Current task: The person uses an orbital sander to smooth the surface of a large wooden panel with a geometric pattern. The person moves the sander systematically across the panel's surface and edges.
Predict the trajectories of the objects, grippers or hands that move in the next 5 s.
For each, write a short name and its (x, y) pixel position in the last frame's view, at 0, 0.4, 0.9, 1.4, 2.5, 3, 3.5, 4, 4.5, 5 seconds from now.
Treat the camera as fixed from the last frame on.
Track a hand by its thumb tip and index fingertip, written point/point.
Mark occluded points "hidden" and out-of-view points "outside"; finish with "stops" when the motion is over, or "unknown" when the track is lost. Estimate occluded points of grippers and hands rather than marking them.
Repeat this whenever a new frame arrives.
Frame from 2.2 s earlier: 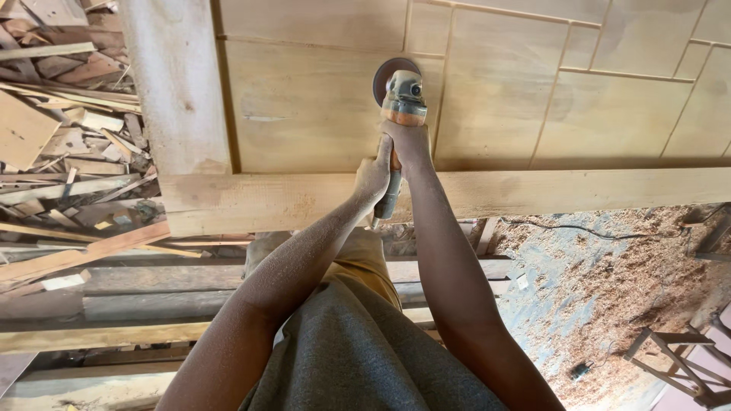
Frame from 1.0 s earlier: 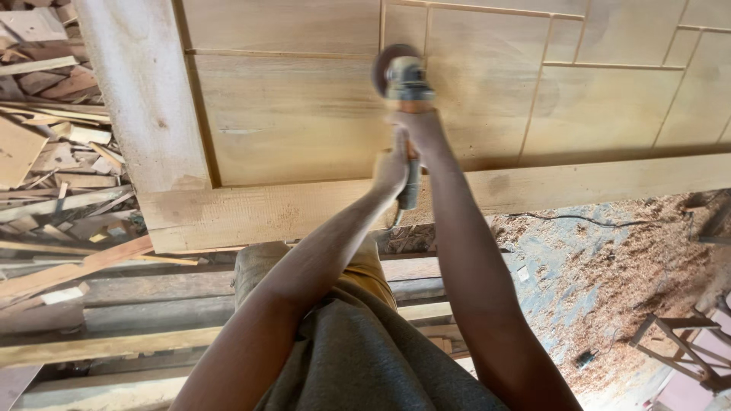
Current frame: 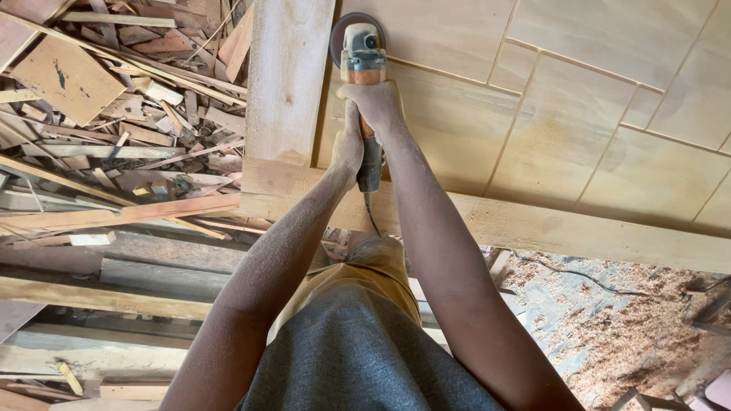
orange and grey corded disc sander: (364, 80) (361, 124) (373, 76) (445, 163) (501, 206) (431, 124) (423, 50) (433, 35) (351, 26) (479, 83)
left hand: (349, 106)/(378, 137) (345, 145)/(373, 169) (357, 103)/(380, 122) (424, 183)/(431, 210) (485, 216)/(473, 239) (414, 144)/(426, 170) (408, 71)/(425, 105) (415, 54)/(424, 101) (337, 61)/(366, 89) (457, 104)/(455, 143)
right hand: (343, 98)/(351, 97) (340, 137)/(348, 132) (349, 94)/(358, 88) (421, 166)/(427, 162) (485, 207)/(485, 204) (412, 129)/(417, 126) (403, 50)/(409, 46) (407, 39)/(415, 34) (326, 40)/(338, 34) (454, 86)/(459, 80)

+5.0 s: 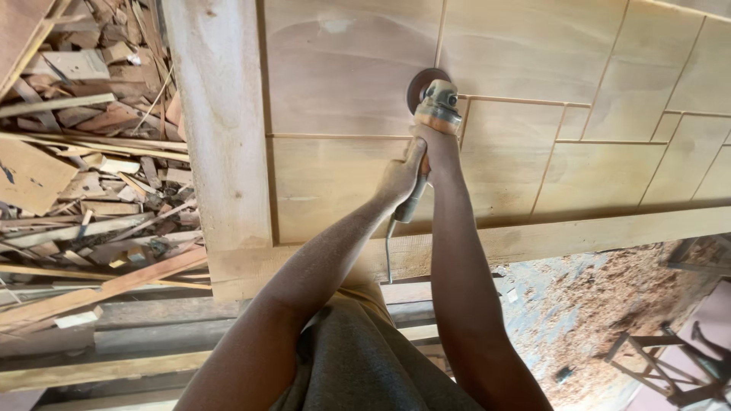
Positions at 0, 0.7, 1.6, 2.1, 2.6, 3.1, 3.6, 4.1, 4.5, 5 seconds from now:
orange and grey corded disc sander: (432, 127) (360, 85) (348, 52) (400, 77) (332, 61) (354, 62) (317, 26) (359, 22) (448, 32) (323, 6)
left hand: (416, 148)/(420, 181) (357, 108)/(387, 127) (333, 77)/(363, 110) (385, 95)/(398, 130) (322, 86)/(352, 118) (344, 83)/(369, 120) (304, 48)/(328, 60) (342, 43)/(367, 64) (430, 49)/(440, 92) (314, 34)/(353, 58)
right hand: (410, 133)/(413, 126) (346, 101)/(352, 92) (322, 65)/(330, 57) (372, 78)/(376, 74) (313, 75)/(321, 70) (334, 72)/(341, 68) (292, 39)/(300, 35) (335, 34)/(343, 30) (427, 32)/(426, 35) (304, 26)/(312, 21)

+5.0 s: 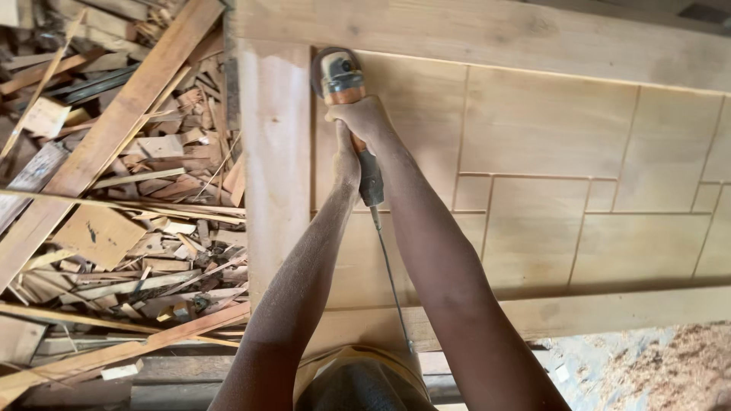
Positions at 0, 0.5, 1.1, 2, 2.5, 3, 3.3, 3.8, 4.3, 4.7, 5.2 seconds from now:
orange and grey corded disc sander: (347, 102) (340, 196) (339, 133) (448, 134) (434, 158) (348, 153) (380, 170) (433, 204) (369, 222) (494, 310) (439, 325)
left hand: (340, 122)/(372, 137) (329, 216)/(357, 221) (332, 156)/(364, 181) (437, 153)/(452, 182) (423, 172)/(434, 205) (336, 172)/(359, 180) (375, 196)/(392, 197) (421, 219)/(432, 246) (358, 242)/(380, 252) (474, 345)/(470, 344) (469, 365)/(460, 358)
right hand: (332, 117)/(338, 113) (321, 208)/(328, 202) (322, 149)/(329, 144) (430, 138)/(432, 137) (417, 160)/(419, 158) (327, 158)/(335, 152) (367, 182)/(374, 175) (416, 207)/(420, 203) (356, 232)/(362, 228) (478, 315)/(479, 310) (432, 338)/(433, 327)

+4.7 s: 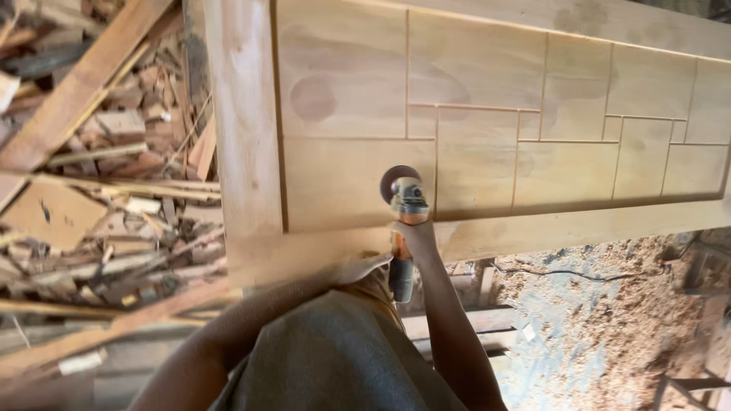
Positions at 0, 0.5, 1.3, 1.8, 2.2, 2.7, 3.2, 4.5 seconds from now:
orange and grey corded disc sander: (409, 220) (361, 244) (398, 239) (309, 218) (304, 230) (434, 236) (456, 232) (331, 216)
left hand: (389, 253)/(391, 260) (389, 278)/(385, 278) (397, 259)/(402, 276) (307, 242)/(328, 256) (300, 251)/(327, 250) (429, 253)/(440, 270) (449, 244)/(455, 270) (323, 230)/(351, 251)
right hand: (393, 225)/(394, 221) (353, 256)/(356, 247) (383, 240)/(385, 237) (289, 228)/(293, 221) (294, 247)/(301, 236) (418, 244)/(422, 241) (443, 235)/(445, 233) (317, 226)/(323, 221)

